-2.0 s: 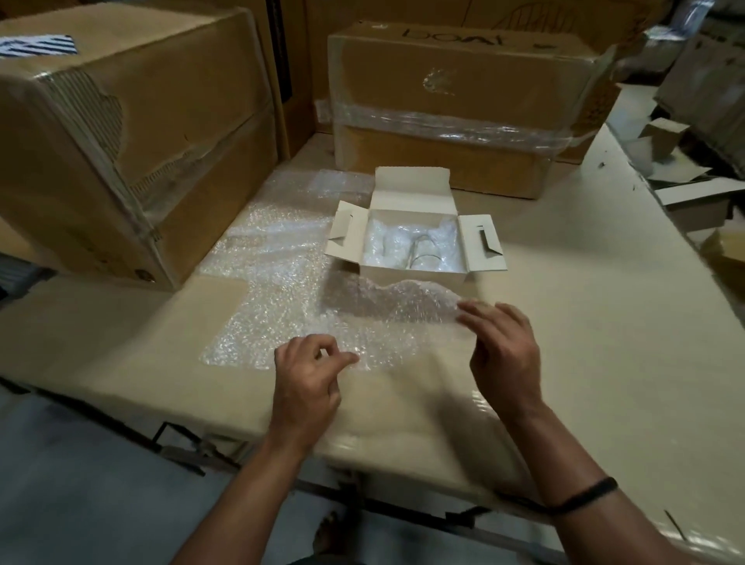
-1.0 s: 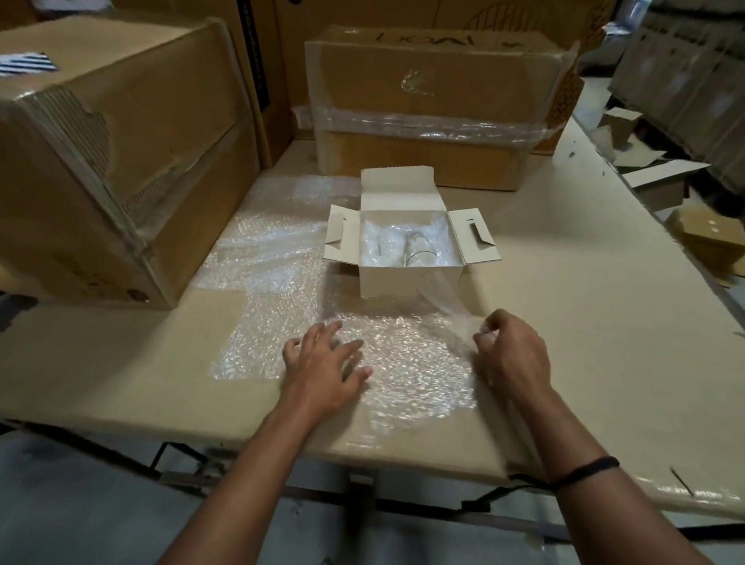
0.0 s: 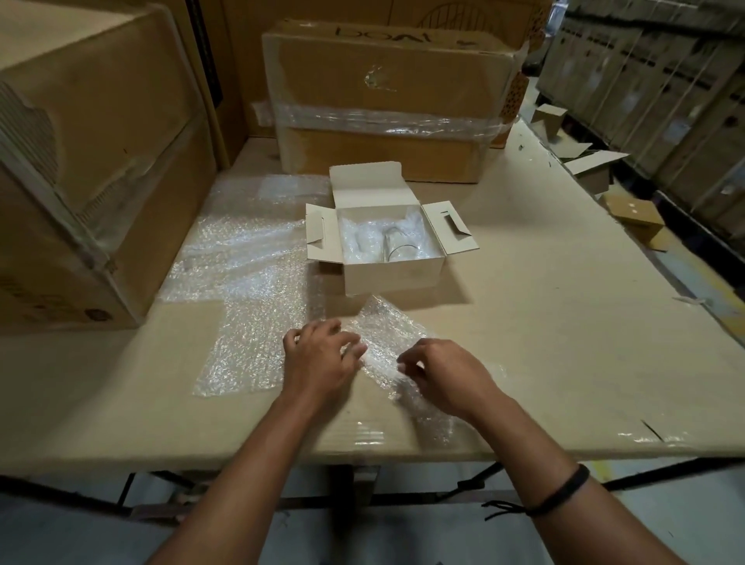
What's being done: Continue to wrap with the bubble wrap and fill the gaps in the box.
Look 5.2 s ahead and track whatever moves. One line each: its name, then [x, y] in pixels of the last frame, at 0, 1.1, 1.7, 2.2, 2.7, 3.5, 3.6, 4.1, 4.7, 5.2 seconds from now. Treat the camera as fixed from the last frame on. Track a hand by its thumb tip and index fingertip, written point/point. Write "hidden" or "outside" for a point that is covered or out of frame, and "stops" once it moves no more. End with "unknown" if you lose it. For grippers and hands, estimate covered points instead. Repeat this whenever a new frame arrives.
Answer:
small bubble wrap sheet: [393, 353] [387, 358] [392, 333] [377, 226] [381, 230] stops
left hand: [359, 338]/[358, 333] [330, 338]/[353, 345] [348, 311]/[353, 304] [348, 190]/[359, 193] [369, 205]/[390, 210] [393, 225]/[400, 209] [394, 224]/[400, 205] [385, 219]/[385, 208] [380, 220]/[388, 227] [385, 207]/[394, 217]
right hand: [400, 363]/[399, 366] [430, 359]/[434, 361] [434, 353]/[430, 341] [406, 279]/[392, 253] [391, 255]/[385, 246] [390, 252]/[379, 228] [389, 255]/[382, 241] [387, 253]/[387, 259] [384, 256]/[381, 249] [382, 248]/[391, 265]

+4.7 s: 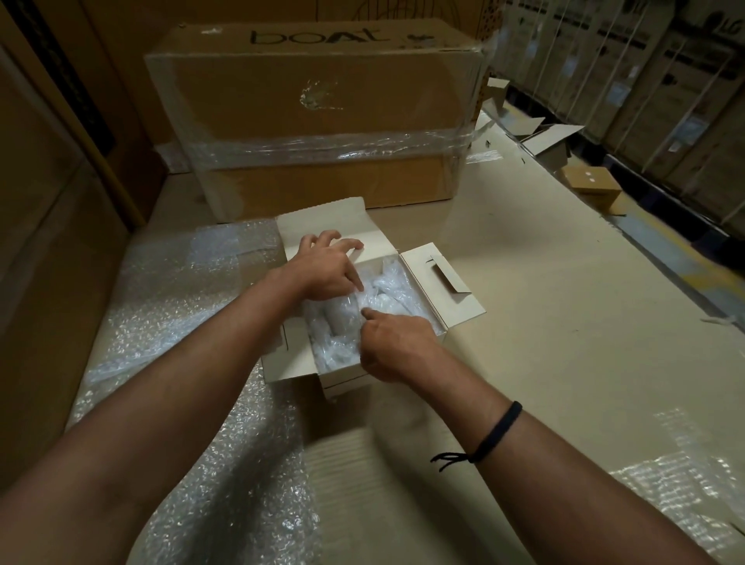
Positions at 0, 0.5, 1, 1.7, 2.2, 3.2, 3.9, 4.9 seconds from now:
small bubble wrap sheet: [359, 303] [363, 305] [363, 315] [365, 309] [365, 312] [363, 315] [366, 314] [368, 322]
left hand: [351, 283]/[363, 288] [356, 272]/[369, 278] [364, 287]/[364, 279] [355, 279]/[366, 280] [361, 283]/[362, 269] [360, 281]/[357, 275] [376, 291]/[395, 278] [371, 307]/[394, 273]
right hand: [368, 343]/[360, 327] [365, 340]/[379, 352] [354, 350]/[391, 357] [350, 350]/[387, 365] [395, 336]/[377, 330] [366, 346]/[386, 360] [360, 336]/[397, 326] [394, 334]/[409, 308]

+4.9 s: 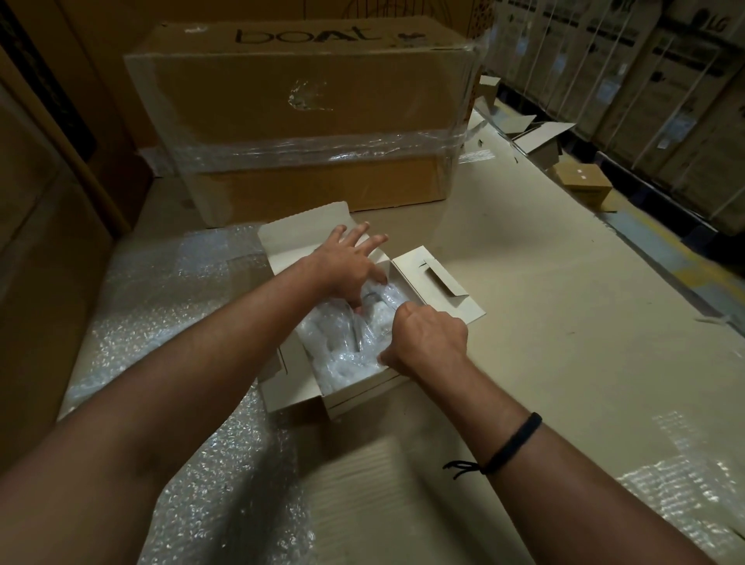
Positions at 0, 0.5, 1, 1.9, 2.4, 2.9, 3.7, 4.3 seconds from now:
long bubble wrap sheet: [249, 460] [249, 460] [249, 460] [249, 460] [249, 460] [209, 478] [264, 506] [413, 506]
left hand: [364, 313]/[387, 277] [360, 331]/[384, 275] [352, 306]/[339, 279] [340, 364]/[328, 375] [267, 402]/[269, 378] [252, 488]/[249, 484] [171, 372]/[165, 376] [200, 535]/[206, 529]
right hand: [389, 342]/[404, 314] [377, 352]/[405, 304] [389, 346]/[408, 312] [384, 366]/[377, 363] [384, 391]/[386, 347] [308, 474]/[327, 474] [336, 521]/[332, 526] [488, 405]/[494, 423]

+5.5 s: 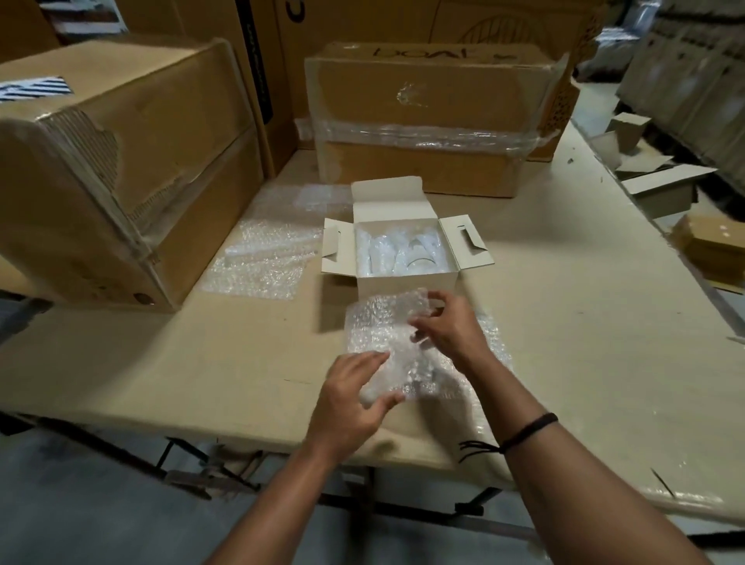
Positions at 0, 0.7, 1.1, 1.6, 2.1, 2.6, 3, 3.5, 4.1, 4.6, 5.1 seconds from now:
long bubble wrap sheet: [407, 350] [420, 355] [432, 354] [393, 342] [398, 258] [405, 244] [403, 244] [403, 249] [401, 254] stops
left hand: [401, 387]/[388, 351] [391, 355]/[364, 329] [392, 344]/[383, 337] [344, 327]/[344, 317] [324, 259]/[339, 248] [368, 251]/[371, 236] [359, 247]/[372, 232] [376, 257]/[378, 235] [367, 257]/[369, 233] stops
right hand: [410, 322]/[425, 296] [445, 342]/[457, 314] [479, 345]/[505, 348] [453, 341]/[466, 321] [475, 266]/[466, 253] [445, 244]/[444, 241] [432, 231]/[429, 215] [441, 245]/[427, 239] [427, 239]/[418, 239] [437, 227]/[429, 227] [432, 220]/[423, 220]

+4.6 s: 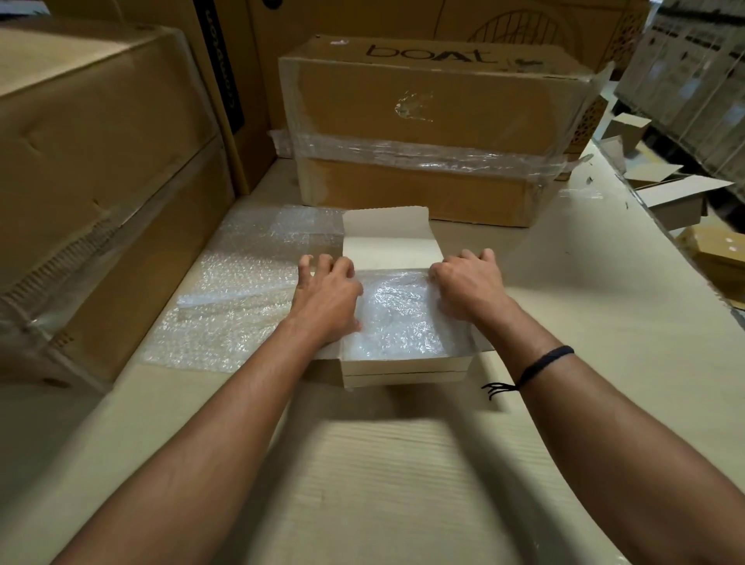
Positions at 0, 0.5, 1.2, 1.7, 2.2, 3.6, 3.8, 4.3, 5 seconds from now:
left hand: [367, 324]/[361, 290] [362, 318]/[362, 288] [364, 315]/[382, 275] [363, 313]/[368, 288] [354, 338]/[360, 292] [388, 357]/[361, 283] [379, 342]/[366, 276] [361, 352]/[362, 289] [361, 349]/[359, 285]
right hand: [445, 282]/[434, 279] [439, 273]/[427, 269] [418, 289]/[389, 278] [421, 288]/[392, 282] [460, 339]/[442, 310] [417, 355]/[421, 296] [418, 347]/[414, 276] [408, 356]/[392, 284] [422, 318]/[427, 278]

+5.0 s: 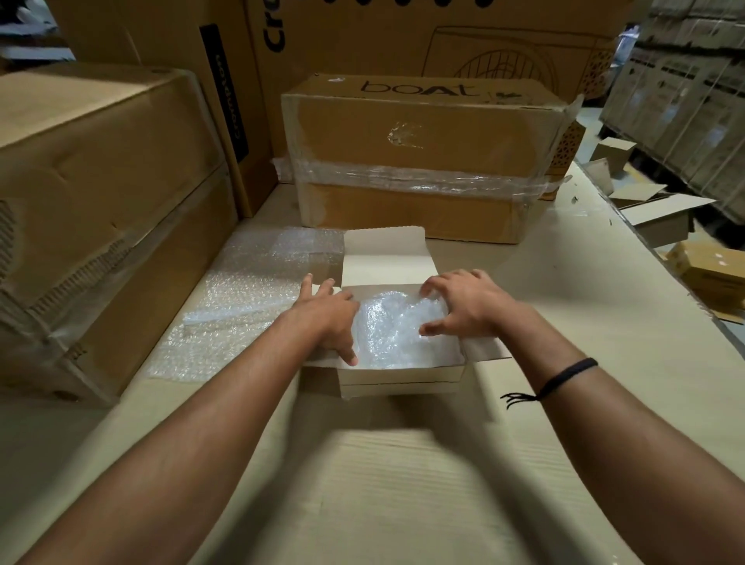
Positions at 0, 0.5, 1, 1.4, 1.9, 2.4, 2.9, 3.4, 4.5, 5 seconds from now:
wide bubble wrap sheet: [236, 304] [236, 304] [236, 304] [236, 304] [236, 304] [236, 304] [236, 304] [236, 304] [207, 356] [224, 401]
left hand: [358, 359]/[357, 299] [355, 365]/[354, 312] [355, 364]/[354, 312] [353, 364]/[355, 312] [354, 364]/[354, 310] [354, 362]/[355, 308] [355, 361]/[356, 309] [346, 347]/[344, 336] [236, 412]/[239, 411] [231, 486]/[252, 461]
right hand: [415, 328]/[420, 291] [421, 360]/[424, 295] [441, 361]/[443, 334] [452, 355]/[448, 335] [444, 302]/[427, 286] [435, 297]/[426, 296] [432, 314]/[415, 291] [442, 346]/[441, 323] [336, 423]/[352, 422] [311, 458]/[319, 417]

